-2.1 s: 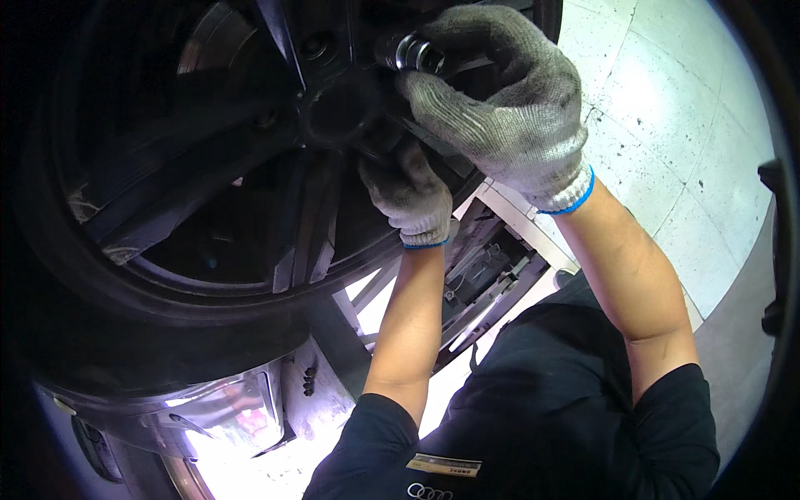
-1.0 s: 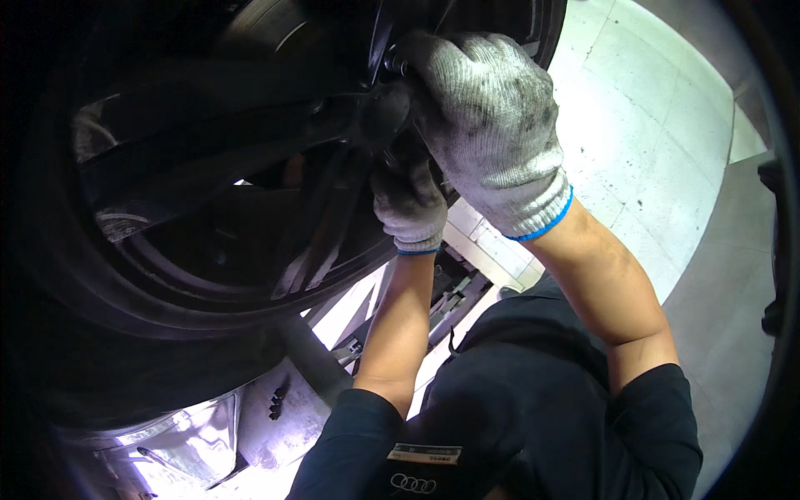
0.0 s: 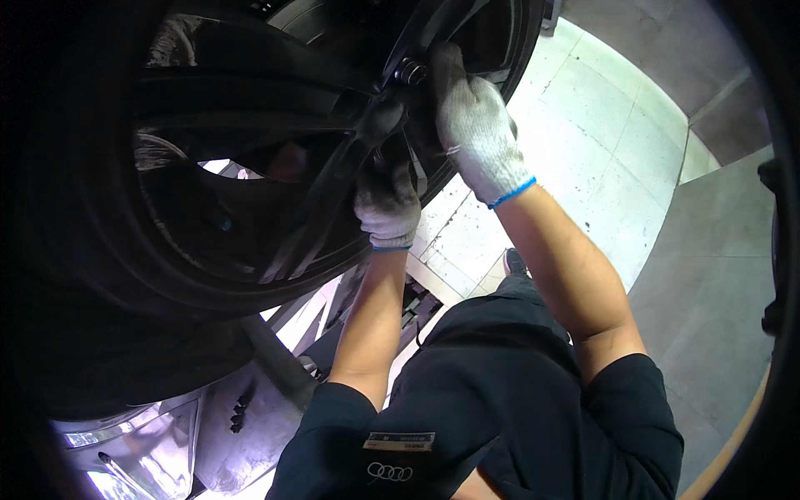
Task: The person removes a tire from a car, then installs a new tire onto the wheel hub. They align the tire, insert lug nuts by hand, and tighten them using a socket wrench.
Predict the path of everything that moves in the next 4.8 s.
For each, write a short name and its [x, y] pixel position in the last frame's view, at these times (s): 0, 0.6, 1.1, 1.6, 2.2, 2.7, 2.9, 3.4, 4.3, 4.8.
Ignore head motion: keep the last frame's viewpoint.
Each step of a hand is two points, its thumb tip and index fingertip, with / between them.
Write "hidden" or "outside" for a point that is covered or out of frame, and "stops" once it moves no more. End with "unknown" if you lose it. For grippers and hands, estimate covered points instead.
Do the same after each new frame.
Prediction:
black car wheel with tire: [381, 119] [389, 113] [395, 113] [395, 110] [395, 107] [393, 108] [396, 108] [387, 120] [398, 140] [406, 170]
left hand: [408, 160]/[365, 150] [410, 160]/[366, 146] [410, 159]/[369, 148] [412, 155]/[370, 143] [409, 155]/[368, 145] [409, 156]/[364, 146] [412, 155]/[368, 146] [443, 231]/[421, 226] [411, 224]/[408, 209] [425, 215]/[429, 206]
right hand: [437, 57]/[429, 85] [413, 76]/[431, 82] [421, 87]/[421, 60] [436, 68]/[450, 70] [427, 69]/[439, 69] [409, 87]/[437, 70] [419, 43]/[441, 17] unknown

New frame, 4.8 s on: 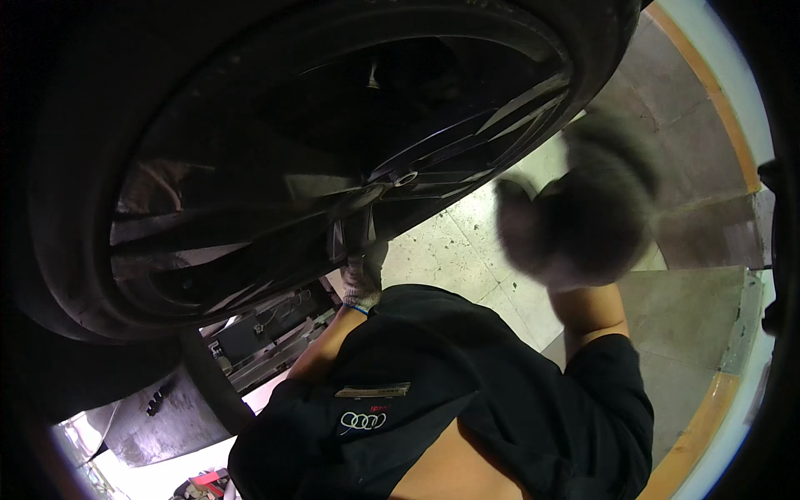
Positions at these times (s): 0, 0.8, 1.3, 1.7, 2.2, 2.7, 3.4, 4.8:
short chrome socket: [404, 179] [404, 179] [392, 180] [388, 181] [388, 177] stops
black car wheel with tire: [359, 200] [356, 192] [352, 185] [351, 183] [349, 178] [357, 175] [345, 197] [359, 121]
left hand: [363, 250]/[369, 240] [352, 252]/[359, 234] [347, 253]/[358, 235] [347, 251]/[354, 232] [349, 250]/[352, 231] [349, 247]/[341, 231] [358, 260]/[352, 241] [613, 157]/[615, 171]
right hand: [483, 151]/[543, 104] [405, 199]/[429, 156] [390, 187]/[416, 159] [382, 190]/[413, 168] [375, 179]/[397, 176] [561, 83]/[606, 54] [521, 103]/[591, 60] [578, 205]/[568, 223]

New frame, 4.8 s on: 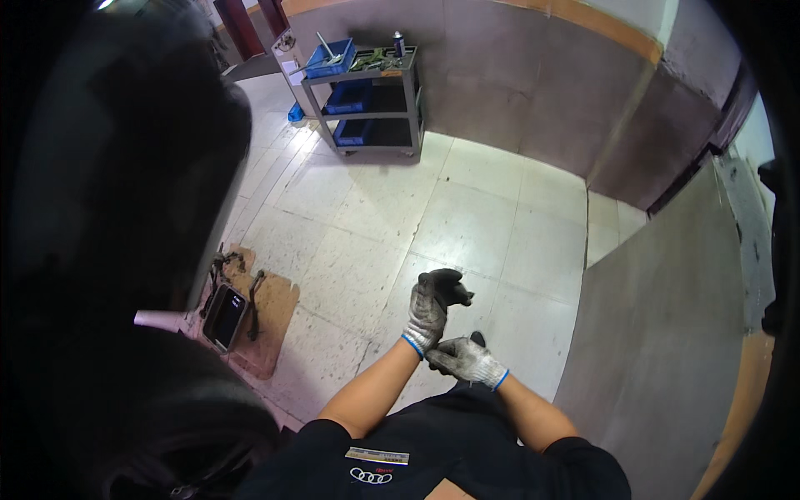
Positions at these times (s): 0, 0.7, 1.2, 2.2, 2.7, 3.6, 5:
chrome socket extension bar: hidden hidden hidden hidden [347, 69] [327, 55] [273, 445]
long chrome wrench handle: [315, 65] [315, 65] [315, 65] [319, 74] [319, 69] [305, 42] hidden
left hand: [430, 275]/[456, 273] [428, 150]/[429, 158] [309, 89]/[301, 92] [298, 102]/[296, 105] [296, 100]/[295, 100] [302, 62]/[307, 72] [341, 490]/[347, 480]
right hand: [424, 355]/[434, 368] [426, 134]/[415, 143] [426, 51]/[420, 54] [342, 55]/[345, 55] [348, 57]/[351, 58] [334, 43]/[330, 46] [288, 453]/[273, 450]

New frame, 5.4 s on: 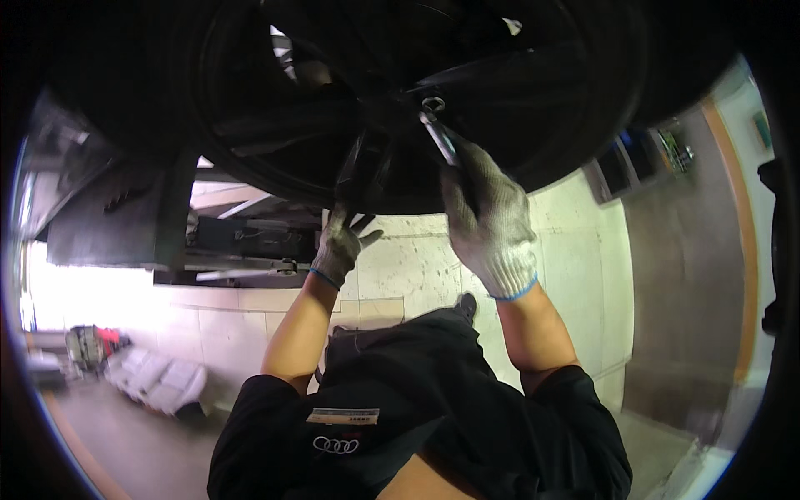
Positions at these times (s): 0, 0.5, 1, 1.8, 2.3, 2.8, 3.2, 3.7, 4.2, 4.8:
short chrome socket: [432, 104] [432, 104] [443, 111] [426, 98] [426, 98] [436, 121] [431, 111] [439, 111] [446, 113] [437, 109]
chrome socket extension bar: [444, 144] [453, 138] [453, 135] [425, 149] [425, 149] [432, 148] [430, 143] [435, 136] [442, 137] [432, 139]
black car wheel with tire: [385, 106] [397, 115] [404, 116] [376, 81] [386, 85] [392, 117] [391, 117] [395, 116] stops
left hand: [337, 199]/[351, 196] [356, 200]/[363, 192] [360, 199]/[362, 189] [343, 194]/[359, 185] [342, 195]/[362, 184] [349, 192]/[365, 179] [348, 193]/[359, 182] [353, 193]/[358, 181] [354, 192]/[362, 178] [359, 187]/[356, 183]
right hand: [455, 178]/[461, 147] [450, 163]/[469, 144] [441, 146]/[455, 154] unknown

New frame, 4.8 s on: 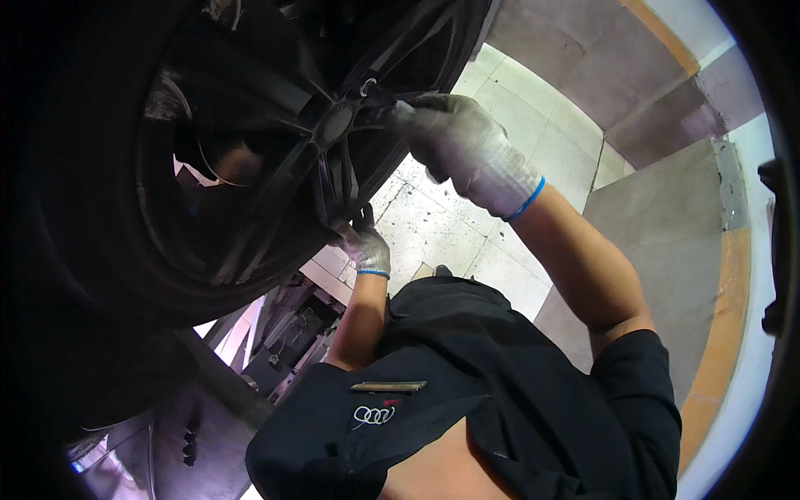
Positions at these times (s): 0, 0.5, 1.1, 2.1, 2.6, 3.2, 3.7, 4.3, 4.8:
short chrome socket: [366, 86] [362, 89] [358, 93] stops
black car wheel with tire: [334, 122] [328, 124] [325, 124] [324, 128] [324, 129] [321, 132] [321, 130] [320, 134] [316, 136]
right hand: [406, 111]/[403, 124] [391, 104]/[389, 134] [394, 101]/[384, 129] [399, 108]/[399, 135] [393, 100]/[398, 138] [388, 113]/[400, 144] [398, 103]/[393, 134] [390, 129]/[398, 127] [393, 120]/[413, 98]

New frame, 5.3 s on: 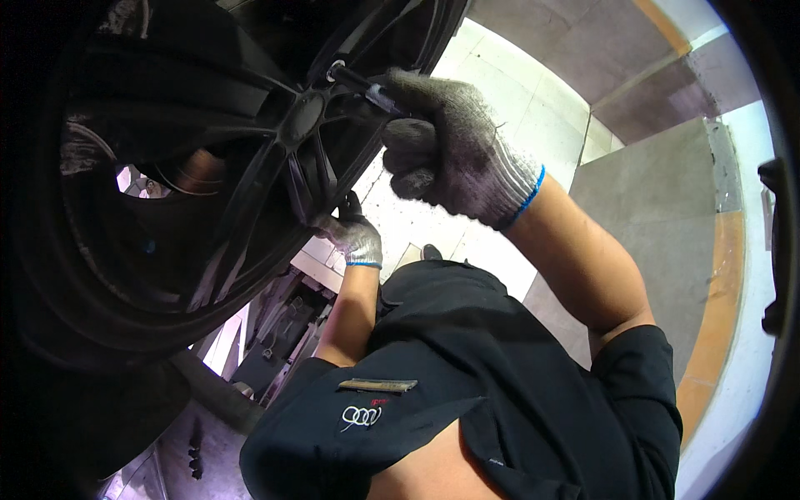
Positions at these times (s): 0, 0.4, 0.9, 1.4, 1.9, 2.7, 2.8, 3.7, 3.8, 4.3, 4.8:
short chrome socket: [335, 70] [336, 69] [340, 68] [342, 66] [341, 64] [366, 47] [367, 48] [355, 52] stops
chrome socket extension bar: [374, 91] [370, 89] [368, 83] [374, 84] [370, 78] [400, 69] [397, 66] [394, 74] [393, 71] [389, 73] [369, 65]
black car wheel with tire: [301, 117] [302, 115] [310, 114] [311, 117] [309, 115] [337, 96] [338, 96] [323, 101] [321, 101] [323, 99] [315, 100]
left hand: [307, 218]/[307, 206] [309, 216]/[309, 212] [309, 216]/[308, 216] [309, 216]/[307, 205] [310, 215]/[308, 201] [326, 201]/[306, 195] [325, 202]/[304, 196] [318, 202]/[305, 201] [316, 202]/[306, 202] [327, 202]/[313, 200] [314, 200]/[306, 204]
right hand: [390, 88]/[382, 109] [384, 86]/[379, 109] [388, 112]/[395, 98] [390, 110]/[399, 74] [399, 71]/[389, 87] [405, 83]/[415, 66] [405, 82]/[411, 83] [405, 60]/[401, 80] [403, 62]/[403, 81] [396, 63]/[395, 94] [391, 78]/[397, 90]

